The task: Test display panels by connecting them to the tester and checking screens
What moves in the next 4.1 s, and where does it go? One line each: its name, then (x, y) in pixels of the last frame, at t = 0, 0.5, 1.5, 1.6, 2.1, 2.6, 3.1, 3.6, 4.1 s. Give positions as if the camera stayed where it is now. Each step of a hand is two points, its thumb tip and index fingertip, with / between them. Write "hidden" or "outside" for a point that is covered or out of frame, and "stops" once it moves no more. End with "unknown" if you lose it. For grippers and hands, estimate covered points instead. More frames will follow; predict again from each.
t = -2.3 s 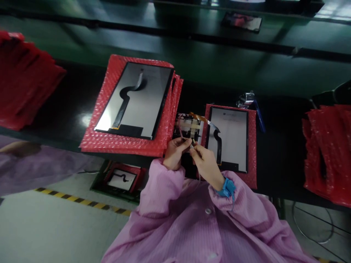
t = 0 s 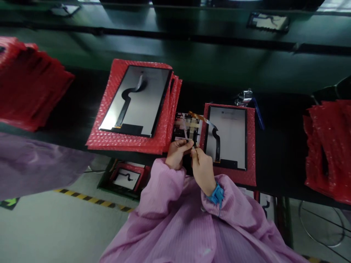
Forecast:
white charger with cable: hidden hidden (197, 179) (194, 179) (183, 160) (181, 157) (180, 156) (162, 165) (166, 162)
left hand: (198, 142)/(191, 145) (197, 141)/(192, 145) (187, 132)/(189, 136) (183, 136)/(186, 134) (191, 173)/(199, 184) (187, 168)/(195, 172) (186, 167)/(194, 171) (169, 173)/(180, 169) (168, 182)/(182, 174)
right hand: (193, 149)/(189, 155) (193, 148)/(189, 154) (190, 182)/(198, 193) (188, 183)/(199, 193) (177, 153)/(181, 155) (189, 112)/(186, 108) (190, 110)/(188, 109) (184, 119)/(181, 118) (184, 144)/(176, 139)

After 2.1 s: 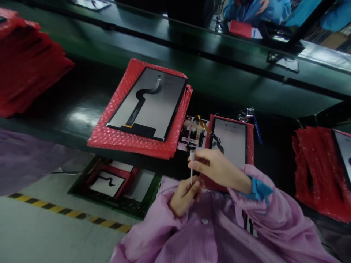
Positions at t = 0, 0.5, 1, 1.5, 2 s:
white charger with cable: (192, 167) (186, 163) (186, 162) (168, 170) (178, 168)
left hand: (200, 181)/(203, 192) (193, 175)/(198, 180) (192, 174)/(198, 179) (175, 180)/(185, 176) (178, 189)/(193, 181)
right hand: (190, 159)/(191, 162) (197, 119)/(194, 116) (198, 118)/(194, 117) (197, 127)/(193, 125) (200, 151)/(190, 146)

